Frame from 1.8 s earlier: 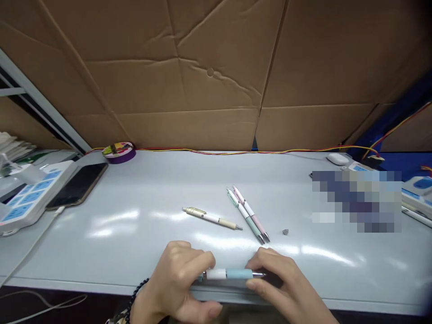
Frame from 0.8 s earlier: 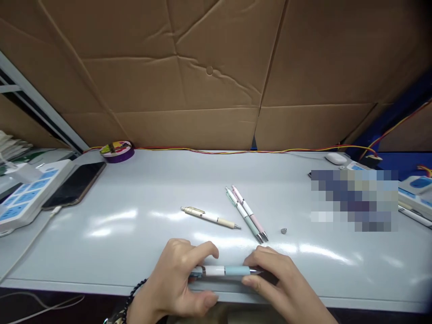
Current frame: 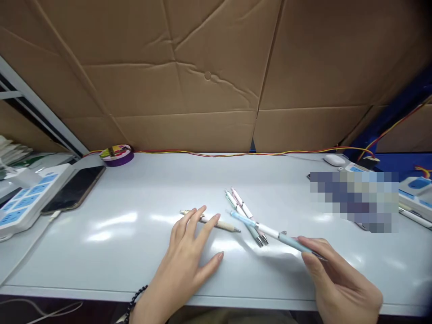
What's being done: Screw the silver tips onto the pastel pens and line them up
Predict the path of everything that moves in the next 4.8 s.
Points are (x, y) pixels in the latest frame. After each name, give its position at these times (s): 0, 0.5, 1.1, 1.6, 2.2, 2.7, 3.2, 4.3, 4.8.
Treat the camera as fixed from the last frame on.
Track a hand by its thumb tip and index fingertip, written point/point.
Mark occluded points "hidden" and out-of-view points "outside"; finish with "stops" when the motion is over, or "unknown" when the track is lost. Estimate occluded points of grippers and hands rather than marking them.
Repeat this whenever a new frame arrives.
pastel blue pen: (271, 232) (258, 215) stops
pastel cream pen: (211, 221) (214, 228) (216, 237) (224, 247) (228, 254) (227, 254) (227, 254) (238, 261) (222, 276)
silver pen tip: hidden hidden hidden (264, 249) (254, 258) (257, 257) (256, 257) (282, 249) (264, 266)
silver pen tip: (316, 255) hidden hidden hidden (281, 246) stops
left hand: (214, 249)/(219, 218) (210, 243)/(217, 225) (209, 240)/(215, 238) (214, 248)/(221, 246) (218, 253)/(224, 253) (218, 254)/(225, 252) (219, 254)/(225, 253) (227, 286)/(230, 254) (218, 308)/(227, 267)
right hand: (301, 249)/(300, 242) (276, 240)/(270, 229) (283, 234)/(273, 227) (273, 259)/(270, 257) (257, 254)/(254, 268) (256, 257)/(254, 262) (256, 256)/(255, 264) (275, 249)/(269, 248) (255, 267)/(255, 266)

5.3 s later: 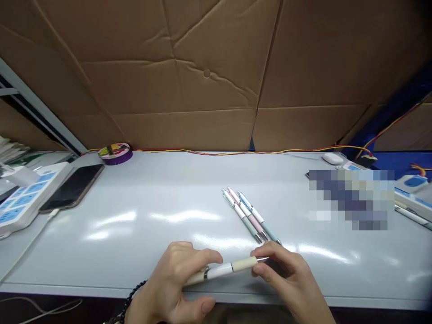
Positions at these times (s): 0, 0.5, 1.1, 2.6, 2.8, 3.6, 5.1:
pastel cream pen: (221, 270) (286, 253) (263, 212) (224, 217) stops
pastel green pen: (241, 215) (241, 215) (241, 215) (223, 257) (224, 254) (222, 255) (215, 255)
silver pen tip: (261, 259) (343, 261) (280, 240) (251, 224) stops
silver pen tip: (259, 239) (259, 239) (259, 239) (252, 259) (249, 252) (249, 256) (252, 255)
left hand: (218, 301)/(222, 266) (219, 260)/(225, 246) (217, 254)/(204, 271) (221, 255)/(226, 253) (209, 254)/(227, 252) (222, 254)/(225, 255) (212, 260)/(244, 252)
right hand: (252, 261)/(252, 263) (330, 260)/(332, 257) (266, 234)/(268, 217) (252, 250)/(265, 277) (250, 253)/(250, 259) (253, 256)/(248, 258) (259, 261)/(255, 260)

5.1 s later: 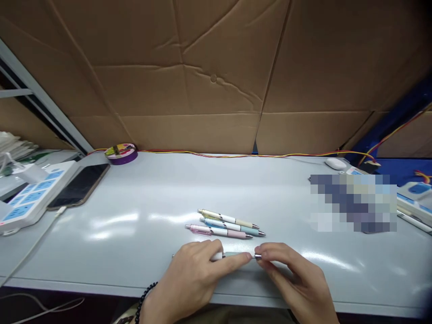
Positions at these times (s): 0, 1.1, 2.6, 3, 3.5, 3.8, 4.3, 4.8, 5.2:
pastel green pen: (220, 256) (222, 253) (228, 256) (229, 255) (219, 245) (214, 241) stops
pastel pink pen: (219, 231) (219, 231) (219, 231) (219, 231) (219, 231) (223, 232) (235, 245) (221, 258) (218, 261)
silver pen tip: (258, 257) (268, 257) hidden (284, 229) stops
silver pen tip: (249, 237) (249, 237) (249, 237) (249, 237) (249, 237) (254, 241) (265, 249) (251, 261) (248, 258)
left hand: (217, 261)/(249, 254) (224, 256)/(247, 250) (232, 259)/(240, 252) (231, 258)/(241, 252) (224, 250)/(237, 248) (224, 246)/(236, 242) (230, 260)/(244, 262) (230, 260)/(241, 254) (231, 263)/(241, 255)
right hand: (264, 263)/(260, 262) (271, 262)/(269, 259) (283, 232)/(277, 223) (270, 256)/(265, 253) (262, 241)/(252, 234) (254, 236)/(246, 235) (270, 250)/(265, 251) (251, 263)/(247, 259) (254, 261)/(243, 260)

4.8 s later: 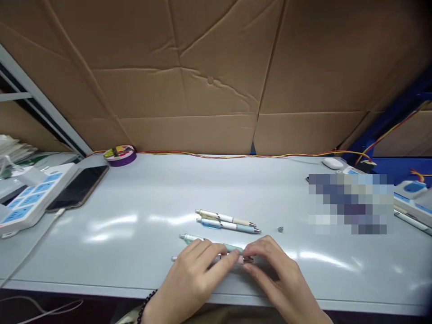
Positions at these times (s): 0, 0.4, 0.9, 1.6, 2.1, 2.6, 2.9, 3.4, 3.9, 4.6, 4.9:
left hand: (227, 259)/(238, 254) (227, 263)/(238, 255) (233, 263)/(238, 254) (229, 260)/(237, 251) (221, 258)/(240, 255) (220, 258)/(239, 255) stops

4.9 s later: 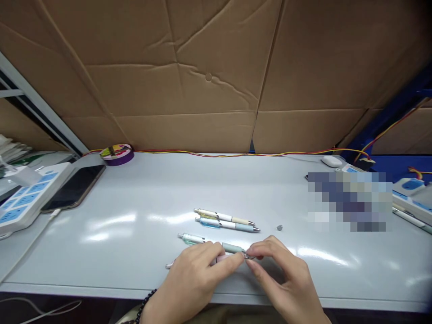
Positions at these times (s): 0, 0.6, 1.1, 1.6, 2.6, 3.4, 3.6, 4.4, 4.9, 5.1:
pastel blue pen: (227, 225) (227, 225) (227, 225) (227, 225) (227, 225) (227, 225) (226, 224) (213, 261) stops
pastel pink pen: (216, 260) (215, 260) (214, 259) (214, 258) (215, 258) (210, 253) (211, 248) (184, 245) stops
silver pen tip: (250, 257) (263, 248) (284, 236) (286, 229) stops
silver pen tip: (257, 229) (257, 229) (257, 229) (257, 229) (257, 229) (257, 229) (254, 231) (244, 263) stops
left hand: (217, 260)/(240, 256) (217, 260)/(238, 258) (215, 258)/(237, 256) (215, 256)/(237, 252) (217, 257)/(237, 254) (230, 259)/(232, 263) (229, 256)/(235, 256) (227, 259)/(230, 265) (234, 265)/(236, 260) (233, 265)/(236, 262)
right hand: (253, 260)/(249, 260) (263, 253)/(260, 252) (285, 240)/(283, 237) (290, 232)/(283, 228) (277, 248)/(273, 240) (263, 234)/(258, 227) (256, 233)/(256, 237) (248, 263)/(245, 267) (251, 264)/(248, 266) (248, 262)/(241, 254)

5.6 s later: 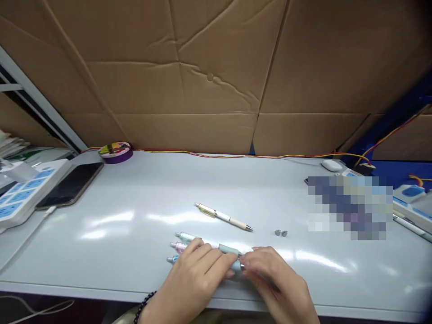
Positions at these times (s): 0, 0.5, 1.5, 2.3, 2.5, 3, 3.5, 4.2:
silver pen tip: (242, 266) (241, 266) (241, 264) (245, 262) (247, 262) (298, 235) (292, 234) (291, 234)
left hand: (227, 260)/(235, 262) (225, 264)/(232, 263) (225, 266)/(232, 263) (221, 268)/(240, 259) (222, 268)/(240, 264) (228, 267)/(234, 263) (224, 264)/(229, 271) (226, 265)/(234, 265)
right hand: (250, 268)/(244, 274) (247, 268)/(238, 266) (248, 270)/(243, 272) (251, 266)/(247, 268) (253, 265)/(250, 269) (300, 242)/(300, 241) (294, 239)/(294, 226) (294, 239)/(292, 225)

